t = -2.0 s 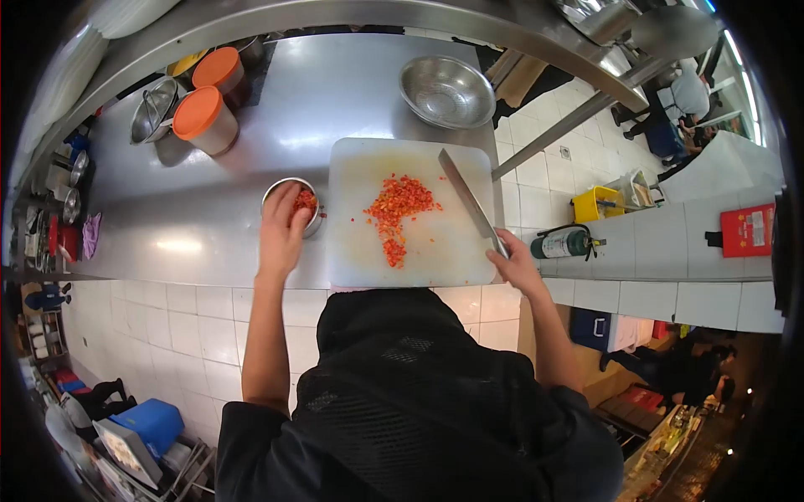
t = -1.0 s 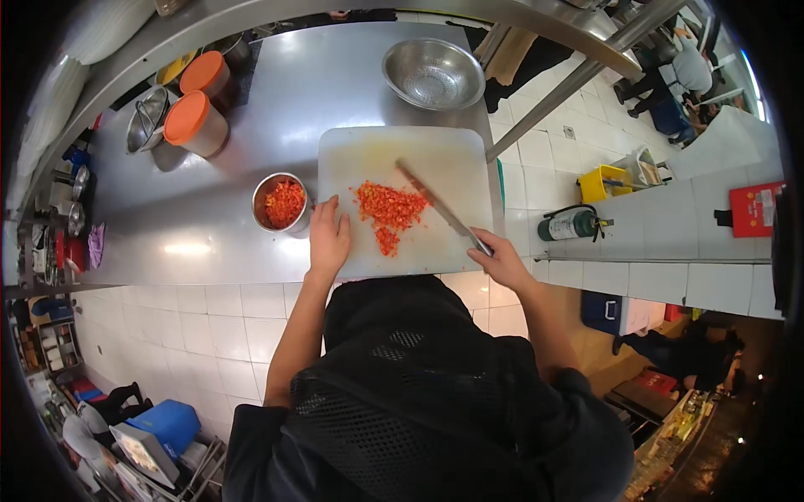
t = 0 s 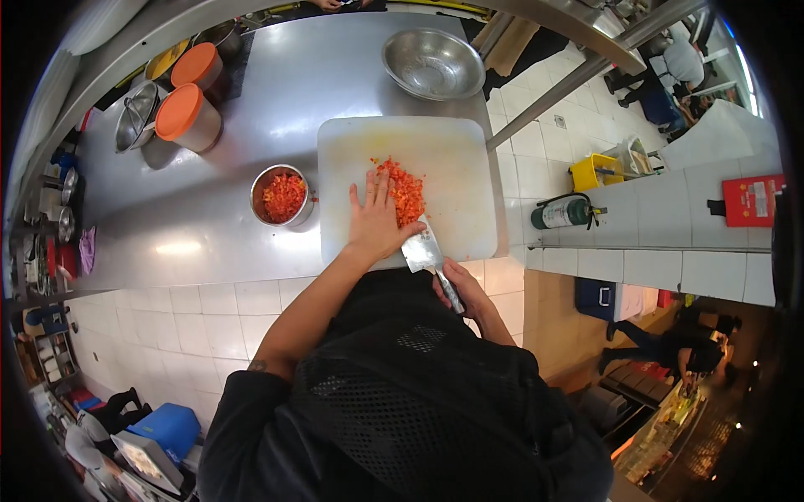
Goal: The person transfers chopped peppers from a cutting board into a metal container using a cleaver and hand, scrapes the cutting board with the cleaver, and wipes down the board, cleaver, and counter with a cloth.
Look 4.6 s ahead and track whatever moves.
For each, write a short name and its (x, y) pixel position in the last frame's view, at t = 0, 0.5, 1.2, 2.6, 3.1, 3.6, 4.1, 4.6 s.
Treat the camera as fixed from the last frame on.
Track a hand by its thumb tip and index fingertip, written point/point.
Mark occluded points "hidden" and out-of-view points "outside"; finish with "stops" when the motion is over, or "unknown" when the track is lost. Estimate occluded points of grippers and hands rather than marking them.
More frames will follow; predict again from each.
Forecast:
steel cleaver: (425, 254) (436, 237) (337, 227) (442, 160) (473, 167) (384, 190) (348, 186) (339, 193)
chopped red peppers: (403, 195) (412, 198) (277, 206) (389, 199) (407, 205) (393, 217) stops
left hand: (423, 223)/(386, 182) (377, 200)/(366, 197) (239, 199)/(238, 180) (334, 183)/(326, 150) (403, 215)/(380, 179) (328, 202)/(297, 169) (291, 219)/(258, 191) (353, 206)/(327, 160)
right hand: (444, 259)/(432, 262) (463, 252)/(450, 254) (367, 211)/(367, 227) (473, 190)/(470, 171) (499, 206)/(495, 188) (427, 218)/(420, 191) (407, 205)/(385, 180) (387, 207)/(372, 183)

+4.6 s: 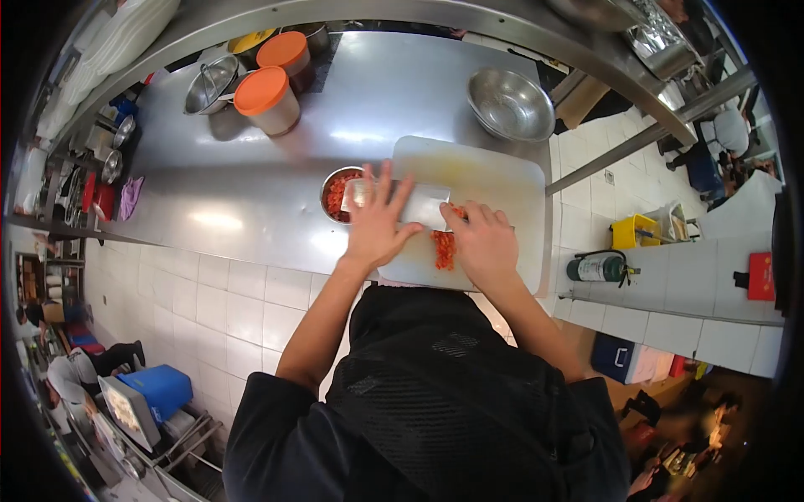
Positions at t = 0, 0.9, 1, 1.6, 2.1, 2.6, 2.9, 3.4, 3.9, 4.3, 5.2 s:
steel cleaver: (417, 206) (505, 266) (524, 285) (480, 283) (456, 284) (457, 283) (464, 267) (394, 233) (383, 224) (395, 240) (501, 209)
chopped red peppers: (445, 246) (445, 246) (445, 246) (445, 246) (448, 234) (461, 227) (453, 219) (356, 208) (354, 193) stops
left hand: (424, 221)/(409, 173) (451, 216)/(443, 187) (448, 232)/(439, 193) (452, 268)/(432, 218) (457, 269)/(435, 217) (475, 262)/(463, 212) (434, 180)/(429, 157) (339, 194)/(347, 168) (347, 205)/(359, 187) (346, 195)/(363, 168) (421, 209)/(416, 180)
right hand: (458, 228)/(449, 203) (511, 305)/(514, 295) (528, 314)/(521, 318) (481, 309)/(474, 310) (457, 312)/(450, 315) (467, 303)/(455, 309) (481, 289)/(470, 294) (421, 234)/(410, 254) (413, 217)/(395, 237) (432, 245)/(416, 261) (523, 254)/(522, 233)

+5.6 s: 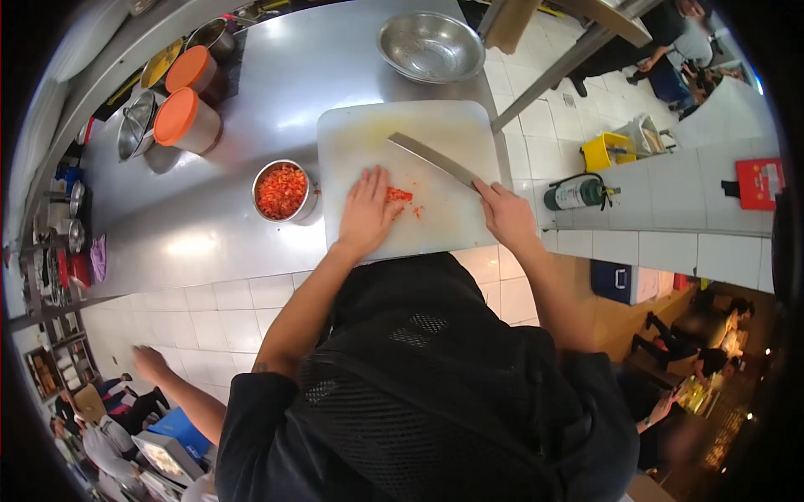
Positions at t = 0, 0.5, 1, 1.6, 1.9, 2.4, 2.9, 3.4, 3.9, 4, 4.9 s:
steel cleaver: (446, 166) (501, 233) (458, 260) (437, 255) (408, 246) (373, 232) (317, 219) (316, 189) (284, 171) (285, 169) (407, 188)
left hand: (394, 198)/(381, 166) (366, 203)/(358, 179) (374, 209)/(350, 173) (381, 224)/(350, 179) (401, 229)/(372, 177) (362, 208)/(319, 154) (299, 217)/(285, 179) (295, 208)/(268, 166) unknown
right hand: (486, 199)/(478, 179) (507, 264)/(499, 269) (466, 288)/(458, 296) (444, 282)/(435, 287) (416, 275)/(407, 280) (398, 253)/(386, 264) (341, 216)/(338, 236) (337, 219)/(336, 218) (298, 200)/(302, 207) (300, 198)/(304, 205) (452, 209)/(445, 193)

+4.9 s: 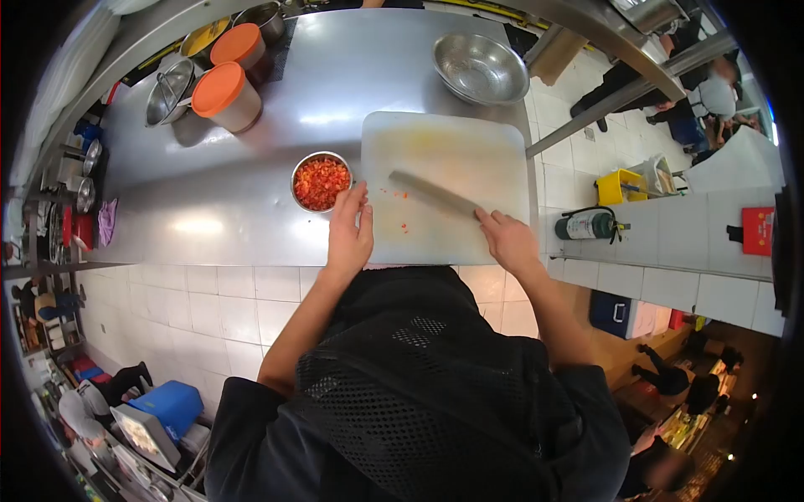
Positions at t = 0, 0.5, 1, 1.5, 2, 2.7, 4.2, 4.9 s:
steel cleaver: (446, 198) (484, 245) (447, 252) (435, 259) (388, 227) (496, 238) (515, 292) (398, 262)
left hand: (366, 204)/(365, 181) (389, 212)/(396, 193) (402, 223)/(405, 205) (402, 216)/(406, 207) (341, 179)/(343, 165) (343, 192)/(328, 163) unknown
right hand: (486, 224)/(481, 208) (502, 267)/(494, 277) (464, 275)/(455, 282) (454, 281)/(446, 289) (413, 259)/(412, 267) (504, 268)/(497, 263) (521, 321)/(516, 315) (417, 288)/(407, 279)

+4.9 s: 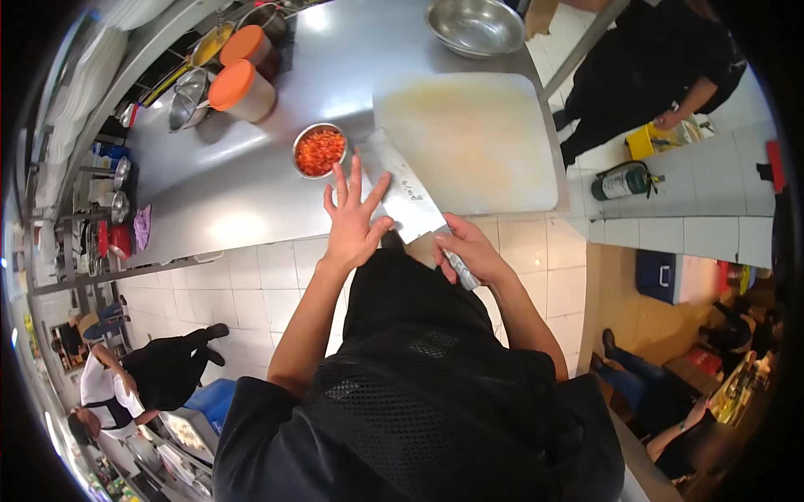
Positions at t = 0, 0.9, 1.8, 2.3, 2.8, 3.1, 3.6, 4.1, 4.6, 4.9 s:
steel cleaver: (415, 207) (443, 138) stops
small metal cup with handle: (322, 151) (287, 172) (318, 277) (335, 261) (337, 254) (339, 256) (339, 254) (343, 257) (318, 269) (303, 225)
chopped red peppers: (320, 151) (286, 172) (318, 277) (334, 261) (336, 254) (338, 256) (339, 254) (338, 261) (318, 269) (303, 225)
left hand: (390, 208)/(378, 167) (272, 178)/(272, 185) (310, 289)/(310, 294) (322, 269)/(320, 276) (324, 261)/(323, 268) (326, 265)/(325, 272) (326, 263)/(325, 270) (331, 266)/(328, 275) (303, 283)/(302, 286) (289, 243)/(291, 246)
right hand: (437, 232)/(428, 226) (447, 174)/(452, 155) (356, 168)/(346, 164) (353, 185)/(342, 175) (332, 229)/(319, 231) (370, 155)/(362, 152) (329, 221)/(319, 222) (334, 268)/(323, 267) (327, 257)/(337, 253) (376, 170)/(385, 152)

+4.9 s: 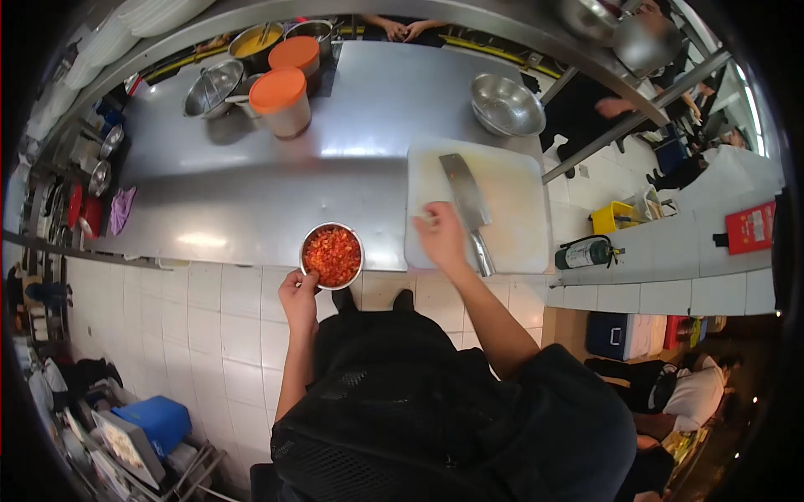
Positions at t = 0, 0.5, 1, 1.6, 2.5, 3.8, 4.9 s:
steel cleaver: (469, 207) (446, 203) (407, 236) (483, 215) (486, 205) hidden hidden
small metal cup with handle: (332, 256) (334, 213) (335, 210) (338, 207) (333, 216) (66, 206) (25, 210)
chopped red peppers: (332, 256) (334, 214) (335, 212) (347, 205) (333, 216) (66, 209) (24, 209)
left hand: (312, 270)/(313, 274) (321, 231)/(310, 221) (354, 231)/(336, 192) (364, 212)/(351, 187) (306, 219)/(299, 223) (194, 363)/(196, 365) (127, 347)/(129, 347)
right hand: (415, 219)/(425, 204) (456, 248)/(455, 226) (450, 275)/(432, 258) (492, 260)/(491, 237) (422, 210)/(422, 192) (68, 201)/(70, 193) unknown

